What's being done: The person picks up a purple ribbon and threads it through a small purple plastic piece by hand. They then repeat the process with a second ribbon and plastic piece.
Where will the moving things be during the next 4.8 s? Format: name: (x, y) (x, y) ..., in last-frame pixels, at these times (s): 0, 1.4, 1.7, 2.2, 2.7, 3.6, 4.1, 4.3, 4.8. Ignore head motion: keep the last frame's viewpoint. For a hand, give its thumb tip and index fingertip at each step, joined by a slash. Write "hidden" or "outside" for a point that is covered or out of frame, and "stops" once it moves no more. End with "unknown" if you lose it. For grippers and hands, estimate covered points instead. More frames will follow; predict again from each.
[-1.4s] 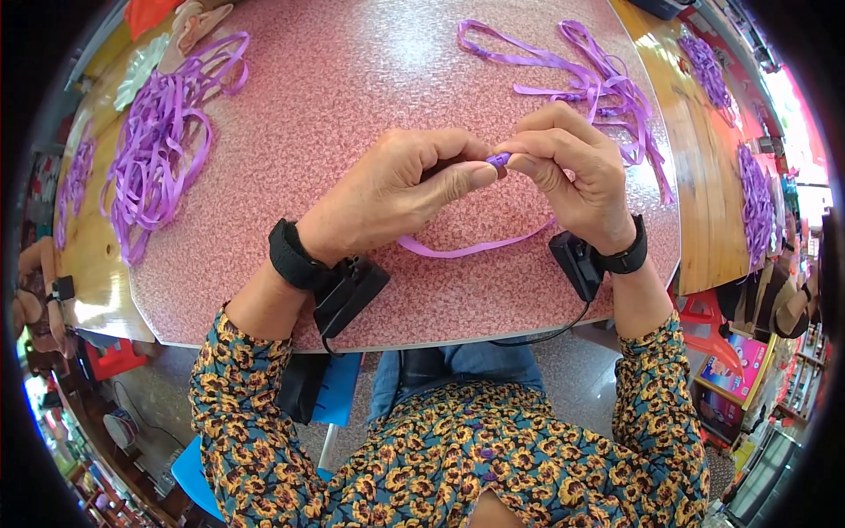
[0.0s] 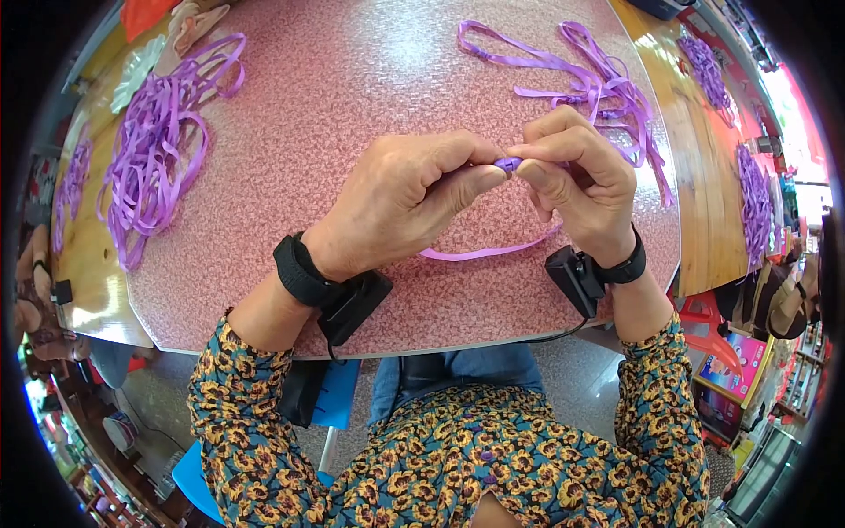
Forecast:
small purple plastic piece: (508, 164) (504, 163) (506, 164) (510, 174) (506, 182) (507, 176) (502, 184) (504, 177) (513, 189)
left hand: (498, 178)/(498, 161) (500, 184)/(497, 175) (504, 184)/(509, 175) (501, 190)/(507, 184) (503, 195)/(508, 188) (501, 194)/(498, 174) (495, 199)/(497, 185) (496, 194)/(499, 186) (501, 187)/(497, 231)
right hand: (524, 170)/(518, 148) (523, 165)/(511, 144) (525, 166)/(512, 148) (535, 178)/(515, 164) (517, 191)/(522, 166) (520, 188)/(521, 162) (509, 196)/(515, 176) (512, 189)/(513, 171) (527, 198)/(521, 176)

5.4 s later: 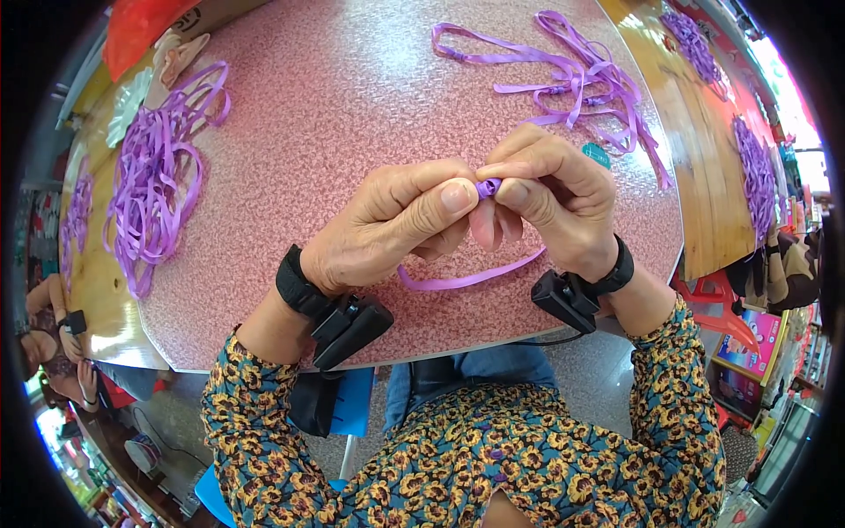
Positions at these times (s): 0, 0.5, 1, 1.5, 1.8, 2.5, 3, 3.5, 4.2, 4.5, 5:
small purple plastic piece: (487, 189) (491, 187) (482, 189) (458, 159) (475, 163) (492, 145) (491, 160) (474, 160) (481, 181) (489, 192) (494, 173)
left hand: (466, 177)/(484, 234) (477, 183)/(495, 214) (472, 187)/(468, 228) (455, 172)/(461, 183) (471, 180)/(466, 172) (489, 167)/(491, 159) (483, 174)/(489, 176) (466, 171)/(475, 183) (481, 191)/(478, 197) (488, 196)/(483, 216) (481, 165)/(492, 194)
right hand: (507, 195)/(490, 179) (508, 201)/(498, 176) (494, 192)/(491, 177) (479, 168)/(465, 156) (497, 172)/(477, 157) (512, 152)/(501, 138) (517, 154)/(491, 152) (497, 158)/(476, 152) (496, 184)/(490, 165) (500, 200)/(499, 176) (505, 181)/(506, 157)

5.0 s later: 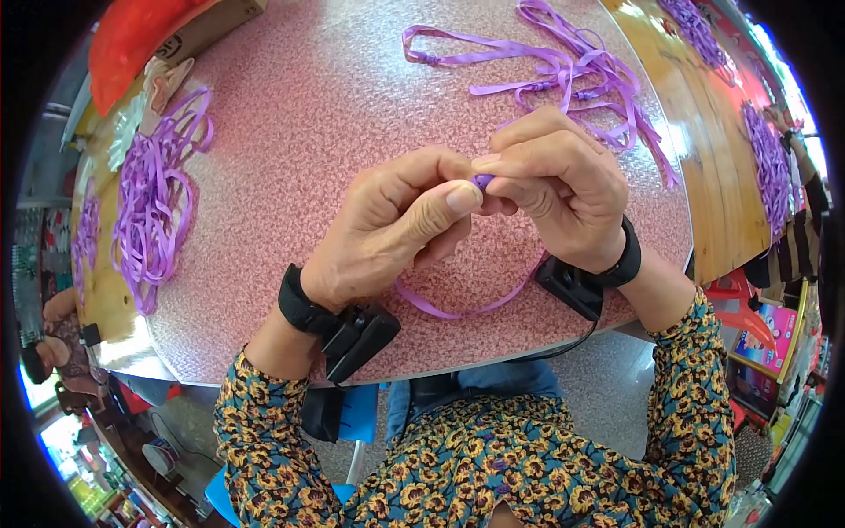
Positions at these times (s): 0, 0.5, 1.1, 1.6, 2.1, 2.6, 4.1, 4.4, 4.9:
purple ribbon: (469, 313) (476, 322) (486, 296) (474, 306) (470, 306) (446, 307) hidden hidden hidden
small purple plastic piece: (482, 181) (491, 190) (472, 174) (468, 170) (468, 172) (435, 143) hidden hidden hidden
purple ribbon: (466, 58) (466, 58) (466, 58) (466, 58) (466, 58) (466, 58) (499, 44) (507, 66) (523, 230)
left hand: (466, 174)/(484, 203) (478, 190)/(495, 228) (478, 195)/(465, 180) (461, 187)/(468, 171) (460, 184)/(468, 166) (435, 162)/(432, 150) (449, 45)/(446, 37) (503, 96)/(493, 84) (497, 121)/(503, 77)
right hand: (494, 190)/(493, 163) (501, 203)/(503, 167) (494, 181)/(477, 160) (488, 186)/(473, 153) (488, 183)/(481, 156) (490, 165)/(468, 146) (578, 59)/(563, 37) (550, 79)/(500, 62) (619, 97)/(557, 66)

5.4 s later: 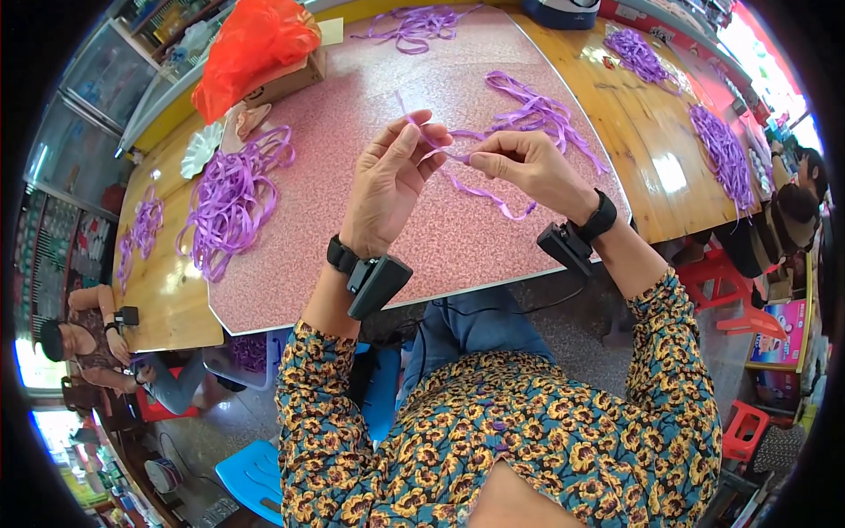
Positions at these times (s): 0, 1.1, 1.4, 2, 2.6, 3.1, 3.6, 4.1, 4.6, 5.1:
purple ribbon: (465, 187) (470, 214) (469, 214) (471, 232) (467, 227) (462, 226) (463, 226) (462, 229) (455, 240) (453, 239)
left hand: (408, 129)/(427, 119) (443, 169)/(437, 155) (426, 167)/(430, 162) (441, 188)/(450, 178) (439, 171)/(437, 169) (440, 168)/(441, 166) (444, 168)/(448, 167) (442, 169)/(441, 166) (444, 166)/(443, 157) (438, 165)/(432, 162)
right hand: (478, 164)/(471, 160) (463, 159)/(462, 159) (467, 143)/(459, 144) (449, 162)/(451, 177) (461, 145)/(451, 157) (455, 173)/(455, 172) (457, 168)/(458, 159) (460, 164)/(454, 169) (464, 154)/(452, 163) (455, 157)/(447, 167)

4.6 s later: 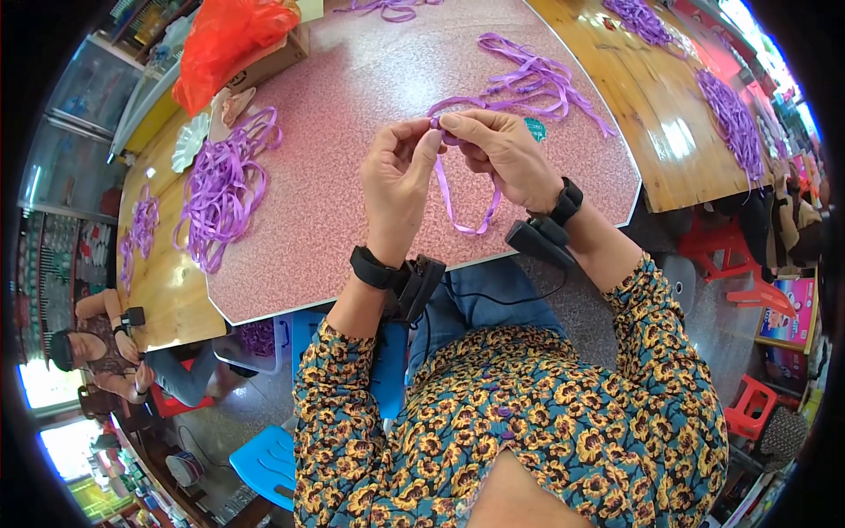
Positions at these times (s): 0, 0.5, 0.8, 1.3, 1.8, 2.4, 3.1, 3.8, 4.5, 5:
small purple plastic piece: (436, 123) (429, 126) (429, 126) (432, 130) (433, 136) (441, 142) (441, 143) (445, 146) (447, 151) (450, 138)
left hand: (433, 133)/(432, 124) (428, 133)/(421, 129) (422, 131)/(426, 128) (425, 140)/(427, 127) (427, 141)/(426, 137) (436, 148)/(435, 144) (437, 150)/(436, 146) (439, 150)/(438, 147) (442, 152)/(442, 152) (431, 145)/(435, 144)
right hand: (453, 119)/(441, 129) (444, 123)/(437, 134) (442, 122)/(436, 132) (441, 125)/(433, 128) (447, 137)/(441, 135) (454, 142)/(447, 138) (454, 143)/(446, 137) (454, 144)/(447, 137) (459, 152)/(453, 144) (461, 137)/(460, 135)

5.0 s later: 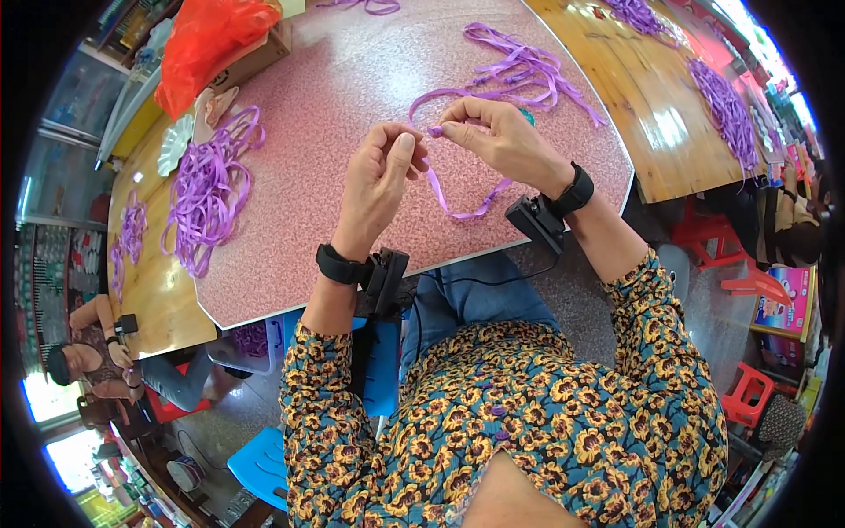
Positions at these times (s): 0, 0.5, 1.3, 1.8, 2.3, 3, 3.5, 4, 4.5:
purple ribbon: (442, 202) (443, 203) (441, 200) (440, 199) (435, 186) (438, 196) (441, 200) (458, 192) (444, 164)
left hand: (414, 140)/(419, 138) (419, 140)/(421, 144) (417, 148)/(417, 139) (424, 153)/(416, 147) (393, 162)/(390, 159) (424, 158)/(421, 153) (424, 165)/(425, 173) (418, 176)/(429, 164) (418, 169)/(417, 163)
right hand: (446, 130)/(444, 128) (441, 142)/(441, 144) (450, 145)/(446, 146) (447, 145)/(443, 144) (463, 137)/(462, 140) (461, 136)/(460, 141) (462, 145)/(463, 148) (506, 112)/(506, 110) (471, 171)/(468, 175)

